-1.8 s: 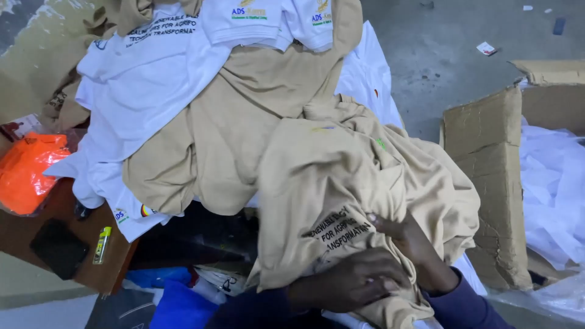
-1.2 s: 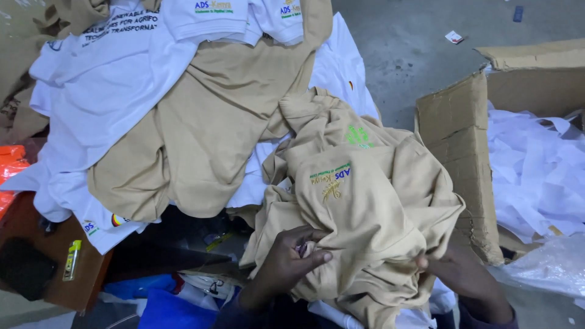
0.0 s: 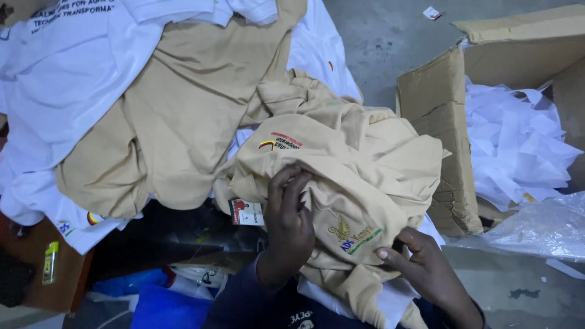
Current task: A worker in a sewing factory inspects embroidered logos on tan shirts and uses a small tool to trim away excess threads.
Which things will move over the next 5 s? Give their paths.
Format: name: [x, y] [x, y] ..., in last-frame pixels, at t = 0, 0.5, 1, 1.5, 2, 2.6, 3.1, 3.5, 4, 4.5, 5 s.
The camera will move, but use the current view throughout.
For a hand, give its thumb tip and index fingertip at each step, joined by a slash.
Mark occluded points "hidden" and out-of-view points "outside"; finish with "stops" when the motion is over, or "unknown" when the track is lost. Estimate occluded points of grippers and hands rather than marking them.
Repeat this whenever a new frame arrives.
tan embroidered polo shirt: [338, 192] [336, 187] [335, 181] [336, 183] [333, 186] [334, 184] [333, 181] [332, 179] [334, 181] [334, 189] [335, 188]
small thread snips: hidden hidden [335, 198] [341, 209] [341, 206] [346, 208] [337, 201] [338, 197] [333, 199] [341, 188] [338, 197]
left hand: [292, 209]/[308, 175] [343, 232]/[357, 224] [341, 198]/[334, 169] [341, 215]/[340, 197] [341, 214]/[338, 194] [345, 214]/[344, 200] [336, 209]/[337, 195] [338, 203]/[341, 190] [334, 204]/[336, 187] [342, 192]/[344, 175] [335, 205]/[339, 188]
right hand: [380, 251]/[388, 255] [384, 222]/[371, 203] [354, 244]/[356, 211] [390, 219]/[384, 214] [392, 217]/[370, 206] [393, 218]/[372, 205] [397, 211]/[373, 200] [395, 214]/[371, 197] [384, 249]/[389, 220] [397, 233]/[385, 213] [395, 230]/[379, 213]

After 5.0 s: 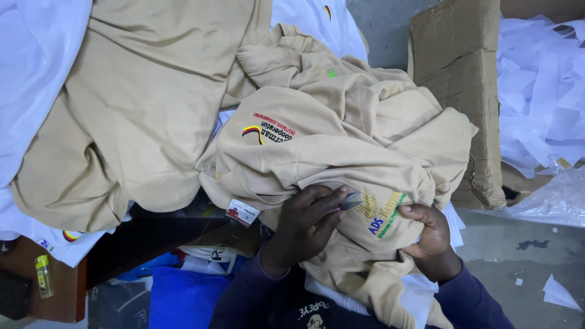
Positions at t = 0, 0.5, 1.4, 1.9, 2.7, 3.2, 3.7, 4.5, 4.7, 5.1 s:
small thread snips: [346, 202] [347, 202] [347, 201] [351, 198] [361, 211] [363, 220] [366, 222] [368, 220] [367, 219] [363, 217]
left hand: [343, 211]/[348, 191] [343, 210]/[350, 190] [343, 210]/[349, 190] [343, 204]/[356, 189] [357, 221]/[361, 199] [355, 228]/[360, 208] [357, 230]/[363, 210] [356, 224]/[366, 208] [357, 224]/[366, 210] [355, 226]/[361, 205]
right hand: [409, 214]/[391, 194] [404, 214]/[385, 190] [401, 220]/[385, 188] [412, 221]/[402, 195] [403, 212]/[400, 204] [382, 227]/[398, 204] [399, 211]/[397, 205] [380, 237]/[394, 210] stops

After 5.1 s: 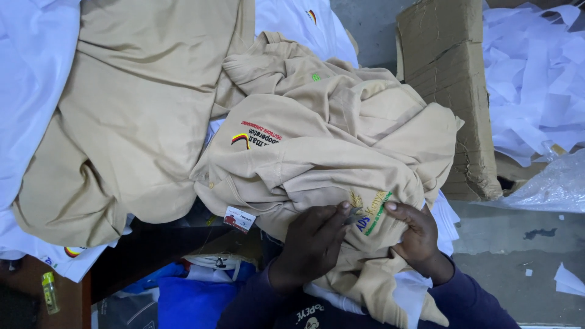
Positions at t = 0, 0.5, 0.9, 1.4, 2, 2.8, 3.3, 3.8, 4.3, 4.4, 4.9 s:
small thread snips: [351, 217] [344, 211] [349, 210] [346, 210] [348, 206] [349, 208] [347, 209] [346, 210] [350, 208] [351, 205] [351, 203]
left hand: [345, 226]/[348, 205] [338, 220]/[340, 202] [340, 217]/[343, 202] [339, 217]/[342, 202] [341, 214]/[344, 198] [343, 219]/[345, 198] [337, 217]/[342, 200] [340, 219]/[345, 198] [345, 218]/[348, 196] [343, 213]/[347, 195] [335, 211]/[346, 195]
right hand: [375, 237]/[389, 208] [392, 215]/[387, 203] [390, 213]/[374, 187] [393, 213]/[386, 203] [392, 223]/[391, 213] [393, 215]/[391, 210] [390, 213]/[383, 204] [391, 212]/[378, 194] [390, 213]/[372, 193] [389, 225]/[390, 217] [388, 213]/[370, 181]

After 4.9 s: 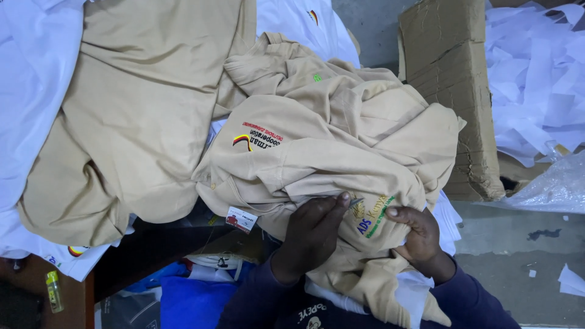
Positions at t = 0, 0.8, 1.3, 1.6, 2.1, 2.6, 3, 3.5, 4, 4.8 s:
small thread snips: [352, 204] [353, 212] [354, 210] [350, 212] [349, 219] [349, 214] [349, 214] [351, 215] [356, 214] [354, 210]
left hand: [336, 212]/[347, 196] [347, 220]/[353, 200] [345, 220]/[349, 201] [342, 221]/[348, 200] [341, 229]/[347, 207] [339, 224]/[347, 205] [339, 225]/[347, 205] [339, 226]/[350, 206] [343, 223]/[357, 208] [340, 219]/[352, 204]
right hand: [390, 214]/[371, 182] [391, 224]/[389, 214] [390, 216]/[386, 207] [380, 241]/[390, 211] [391, 221]/[392, 211] [380, 229]/[391, 207] [376, 238]/[390, 208] [377, 236]/[392, 208] [400, 218]/[400, 193] [394, 225]/[399, 194]

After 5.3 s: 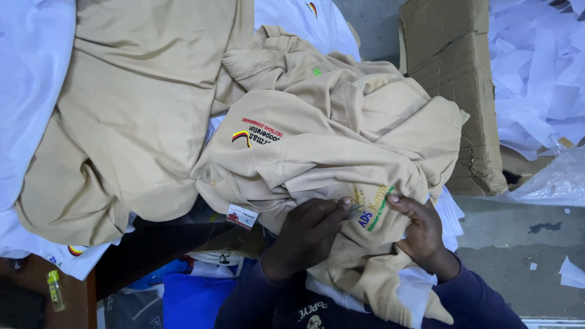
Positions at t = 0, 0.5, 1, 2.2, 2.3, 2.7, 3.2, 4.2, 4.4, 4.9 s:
small thread snips: [352, 209] [355, 211] [356, 208] hidden hidden hidden [317, 202] [347, 202] [347, 213] [347, 208]
left hand: [340, 219]/[349, 202] [336, 219]/[355, 207] [337, 216]/[354, 203] [338, 196]/[347, 167] [292, 193]/[285, 163] [311, 209]/[318, 183] [332, 210]/[319, 171] [340, 211]/[350, 191] [345, 219]/[348, 193] [347, 216]/[345, 198]
right hand: [378, 230]/[392, 201] [379, 230]/[389, 203] [378, 231]/[388, 201] [385, 218]/[402, 181] [386, 215]/[401, 180] [384, 218]/[402, 181] [384, 221]/[385, 193] [401, 188]/[387, 171] [395, 191]/[398, 161] [404, 192]/[382, 174]

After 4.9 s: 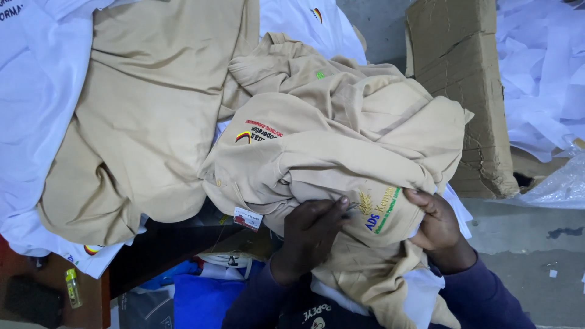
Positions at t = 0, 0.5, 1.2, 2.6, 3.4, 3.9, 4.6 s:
small thread snips: [347, 210] [350, 206] [368, 226] [369, 221] [373, 222] [373, 222] [381, 221]
left hand: [348, 218]/[345, 200] [332, 216]/[349, 199] [364, 232]/[370, 213] [349, 223]/[371, 213] [364, 224]/[378, 209] [364, 224]/[377, 213] [366, 224]/[380, 215]
right hand: [407, 194]/[385, 177] [418, 193]/[401, 187] [389, 207]/[393, 179] [389, 209]/[386, 183] [400, 201]/[396, 177] [401, 203]/[396, 177] [400, 199]/[397, 183]

